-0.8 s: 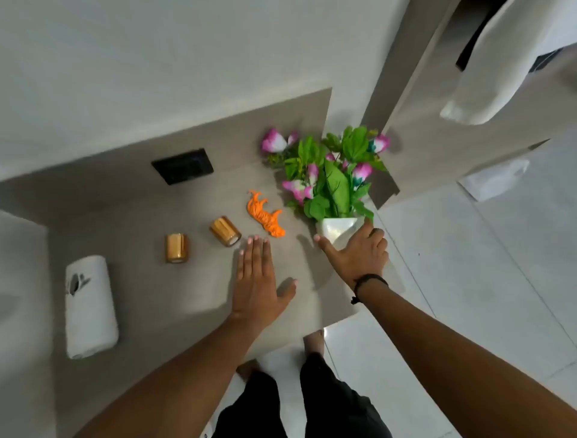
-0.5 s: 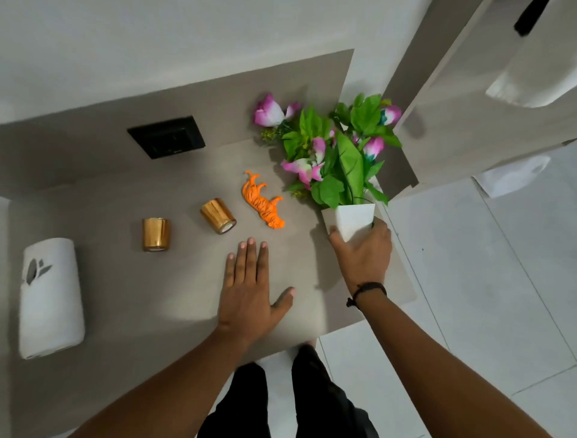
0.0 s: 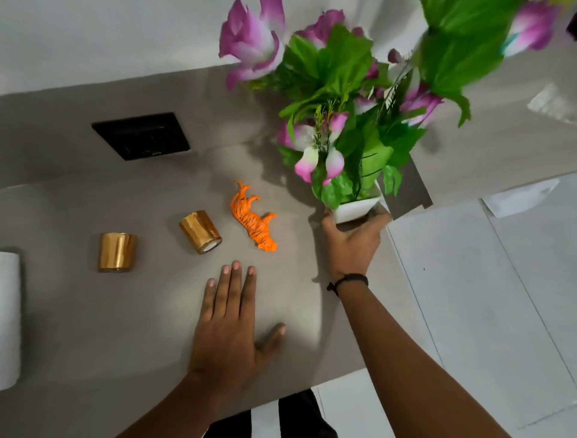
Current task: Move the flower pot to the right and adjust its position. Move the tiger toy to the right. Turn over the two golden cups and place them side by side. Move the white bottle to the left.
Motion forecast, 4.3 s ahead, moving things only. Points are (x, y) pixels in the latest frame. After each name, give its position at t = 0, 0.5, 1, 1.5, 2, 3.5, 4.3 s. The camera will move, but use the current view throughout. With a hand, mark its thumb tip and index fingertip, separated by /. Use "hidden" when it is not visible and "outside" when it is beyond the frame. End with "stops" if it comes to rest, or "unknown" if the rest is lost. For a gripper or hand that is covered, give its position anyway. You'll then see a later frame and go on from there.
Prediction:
white pot with pink flowers: (359, 126) (358, 99) (281, 134) stops
orange toy tiger: (252, 219) (252, 219) (251, 218) (267, 173) stops
golden candle cup: (117, 252) (117, 252) (117, 252) (117, 252) (113, 250) (114, 224) (114, 224)
golden candle cup: (200, 232) (200, 232) (200, 232) (200, 232) (194, 233) (191, 207) (191, 207)
white air freshener bottle: (8, 320) (8, 320) (8, 320) (8, 320) (8, 320) outside outside
left hand: (278, 322)/(247, 270) (278, 322)/(247, 268) (274, 309)/(236, 265) (276, 309)/(236, 264) (116, 249)/(83, 251) (5, 294)/outside (104, 275)/(57, 268)
right hand: (326, 213)/(364, 206) (316, 181)/(354, 174) (258, 254)/(263, 234) (273, 188)/(276, 190) (170, 250)/(205, 221) (157, 334)/(157, 285) (187, 275)/(221, 237)

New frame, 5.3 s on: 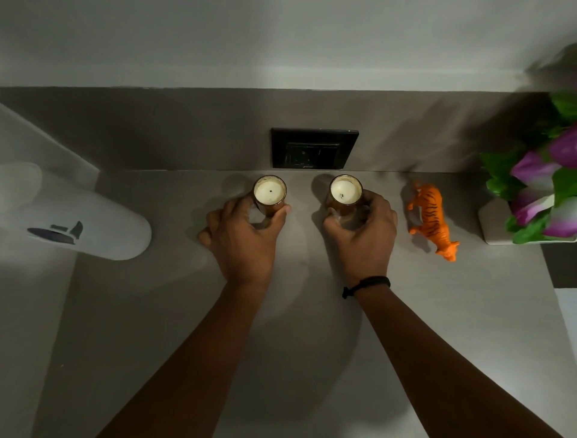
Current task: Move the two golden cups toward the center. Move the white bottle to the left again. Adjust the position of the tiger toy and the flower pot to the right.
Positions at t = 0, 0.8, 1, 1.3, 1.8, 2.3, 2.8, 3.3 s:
orange toy tiger: (433, 219) (433, 219) (433, 219) (433, 219) (433, 219) (433, 219) (430, 210) (434, 204)
golden candle cup: (270, 194) (275, 182) stops
white air freshener bottle: (72, 217) (72, 217) (72, 217) (72, 217) (78, 178) (91, 183) stops
left hand: (284, 207)/(255, 204) (291, 198)/(256, 190) (261, 241)/(217, 228) (164, 260)/(85, 271) (136, 210)/(87, 211) (268, 297)/(212, 257) (362, 287)/(332, 233) (363, 288)/(332, 232)
right hand: (328, 211)/(352, 195) (324, 205)/(360, 184) (296, 294)/(332, 241) (292, 354)/(306, 294) (293, 354)/(307, 295) (320, 340)/(339, 291) (439, 234)/(447, 233) (450, 231)/(481, 235)

